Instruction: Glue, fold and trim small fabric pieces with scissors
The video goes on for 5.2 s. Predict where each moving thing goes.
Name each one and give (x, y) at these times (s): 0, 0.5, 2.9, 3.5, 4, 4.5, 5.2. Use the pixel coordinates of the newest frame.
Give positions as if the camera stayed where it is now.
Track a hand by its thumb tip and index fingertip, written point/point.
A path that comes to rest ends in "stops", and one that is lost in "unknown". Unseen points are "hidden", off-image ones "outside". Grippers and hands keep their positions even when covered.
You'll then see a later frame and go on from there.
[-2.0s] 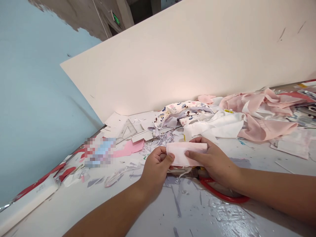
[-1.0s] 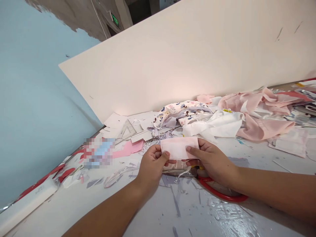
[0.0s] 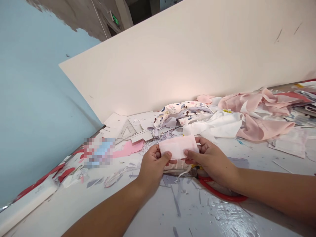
red and yellow handled scissors: (201, 176) (201, 176) hidden (187, 154) (198, 145) (194, 157) (195, 160)
pale pink fabric rectangle: (180, 147) (179, 147) (161, 140) (164, 138) stops
small white fabric piece: (171, 149) (171, 149) (150, 138) (151, 139) (153, 138) (147, 137) (158, 145)
left hand: (170, 151)/(169, 148) (170, 150)/(168, 147) (150, 140)/(144, 146) (154, 139)/(149, 143) (153, 139)/(150, 143) (149, 139)/(146, 141) (159, 147)/(154, 146)

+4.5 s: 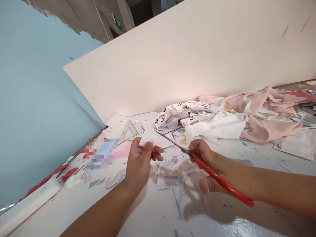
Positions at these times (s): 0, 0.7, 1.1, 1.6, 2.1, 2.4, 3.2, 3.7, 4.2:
red and yellow handled scissors: (197, 159) (197, 162) (197, 162) (197, 163) (197, 162) (198, 162) (201, 163) (198, 156) (197, 152)
small white fabric piece: (149, 138) (159, 147) (160, 147) (160, 148) (160, 148) (160, 150) (159, 149) (160, 146) (168, 149)
left hand: (151, 140)/(148, 142) (161, 148)/(155, 148) (161, 149)/(155, 149) (162, 150)/(155, 150) (163, 151)/(154, 150) (163, 150)/(156, 152) (161, 150)/(156, 151) (159, 148)/(155, 150) (170, 154)/(165, 150)
right hand: (190, 181)/(192, 156) (192, 181)/(195, 159) (192, 183)/(197, 161) (196, 189)/(193, 160) (193, 178)/(195, 159) (193, 176)/(198, 160) (192, 170)/(204, 163) (192, 162)/(201, 157) (189, 162)/(199, 152)

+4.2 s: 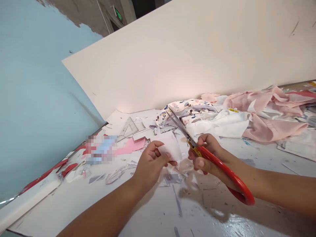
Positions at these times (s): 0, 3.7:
small white fabric piece: (169, 147) (174, 123)
left hand: (171, 152)/(166, 147) (176, 121)/(174, 129)
right hand: (191, 160)/(201, 150) (200, 146)/(204, 152)

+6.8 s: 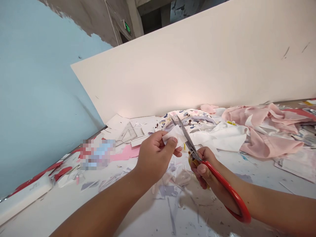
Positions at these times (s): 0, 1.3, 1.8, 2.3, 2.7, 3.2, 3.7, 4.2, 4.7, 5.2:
red and yellow handled scissors: hidden (197, 166) (194, 194) (192, 188) (190, 186) (190, 186) (191, 183) (193, 187) stops
pale pink fabric rectangle: hidden hidden (163, 148) (163, 148) (163, 148) (163, 148) (164, 148) (182, 158) stops
small white fabric piece: (175, 136) (166, 132) (156, 136) (157, 149) (157, 149) (156, 149) (155, 146) (173, 158) stops
left hand: (177, 137)/(174, 144) (162, 131)/(163, 138) (151, 133)/(151, 138) (154, 149)/(153, 154) (153, 149)/(151, 153) (153, 149)/(149, 150) (153, 143)/(153, 146) (173, 155)/(170, 155) (178, 162)/(171, 154) (175, 159)/(171, 155)

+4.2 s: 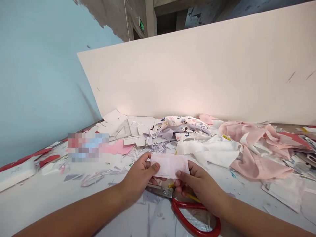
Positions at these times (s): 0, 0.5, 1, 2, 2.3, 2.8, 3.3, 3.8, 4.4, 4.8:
red and yellow handled scissors: (176, 197) (176, 197) (176, 197) (188, 183) (180, 178) (182, 172) (188, 178) (195, 179) (191, 175) (189, 176)
pale pink fabric rectangle: (171, 165) (170, 167) (170, 165) (155, 153) (158, 156) stops
small white fabric piece: (161, 164) (160, 165) (160, 166) hidden hidden (147, 150) (155, 145) (166, 143) stops
left hand: (162, 162)/(159, 160) (165, 169)/(160, 160) (162, 165)/(160, 160) (148, 155)/(142, 157) (144, 154)/(140, 153) (145, 147)/(140, 151) (150, 143)/(143, 146) (163, 140)/(156, 144) stops
right hand: (174, 171)/(176, 171) (176, 171)/(175, 171) (175, 170)/(175, 171) (201, 197)/(201, 190) (176, 185)/(188, 178) (180, 175)/(186, 180) (194, 195)/(190, 186) (202, 186)/(194, 184) (193, 179)/(191, 181) (191, 178)/(190, 185)

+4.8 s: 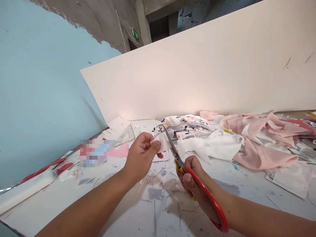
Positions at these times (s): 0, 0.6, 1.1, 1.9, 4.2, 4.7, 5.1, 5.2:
red and yellow handled scissors: (183, 168) (183, 169) (183, 169) (189, 160) hidden hidden hidden hidden
small white fabric piece: (161, 142) (160, 140) (159, 140) (174, 178) (157, 138) (155, 138) stops
left hand: (160, 140)/(153, 144) (158, 139)/(152, 143) (156, 138)/(150, 142) (175, 165)/(169, 165) (159, 142)/(156, 146) (157, 142)/(155, 144) stops
right hand: (184, 170)/(187, 177) (182, 171)/(188, 179) (180, 174)/(188, 182) (179, 170)/(188, 167) unknown

